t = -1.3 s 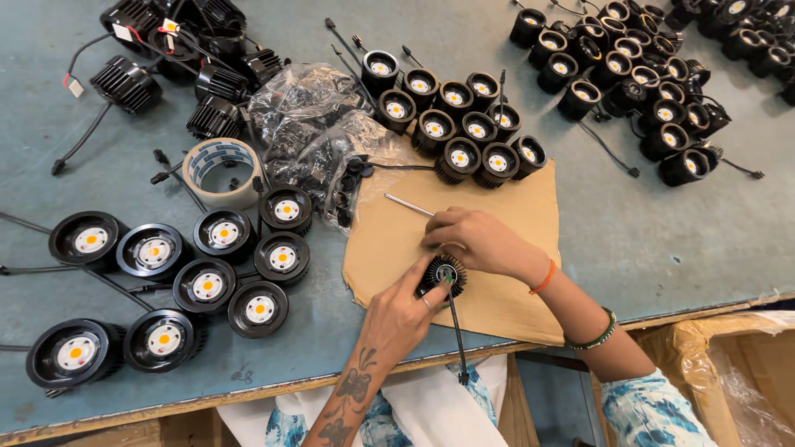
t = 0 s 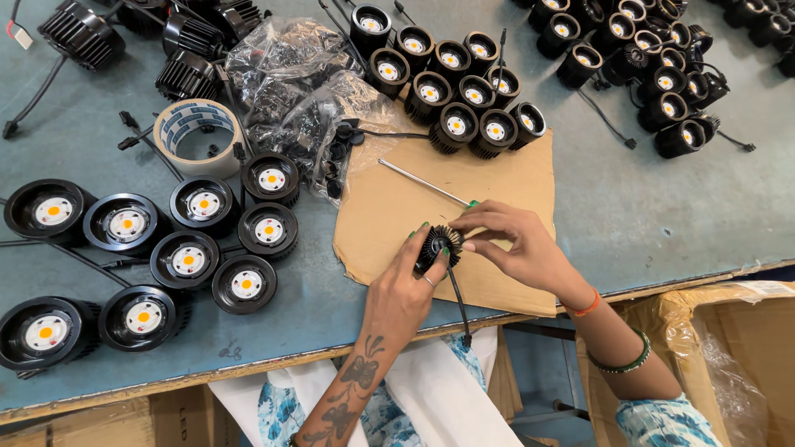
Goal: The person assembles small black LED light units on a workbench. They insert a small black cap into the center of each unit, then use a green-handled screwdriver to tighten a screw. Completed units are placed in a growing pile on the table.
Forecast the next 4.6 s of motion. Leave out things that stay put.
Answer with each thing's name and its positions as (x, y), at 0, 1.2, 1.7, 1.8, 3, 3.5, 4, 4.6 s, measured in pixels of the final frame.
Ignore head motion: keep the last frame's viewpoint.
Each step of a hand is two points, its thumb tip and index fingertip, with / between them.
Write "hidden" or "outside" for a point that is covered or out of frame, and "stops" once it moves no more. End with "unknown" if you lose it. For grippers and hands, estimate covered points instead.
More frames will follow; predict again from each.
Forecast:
small round black cap: hidden (468, 246) (472, 281) (472, 281) (481, 262) (481, 265) (481, 256) (452, 244)
left hand: (427, 271)/(446, 253) (423, 276)/(444, 257) (433, 275)/(449, 260) (433, 277)/(449, 260) (414, 281)/(438, 262) (416, 281)/(438, 259) (419, 278)/(441, 256) (440, 275)/(453, 255)
right hand: (467, 245)/(453, 226) (476, 254)/(466, 232) (482, 261)/(475, 246) (485, 292)/(479, 267) (483, 273)/(477, 259) (490, 276)/(487, 255) (483, 267)/(479, 246) (463, 250)/(454, 229)

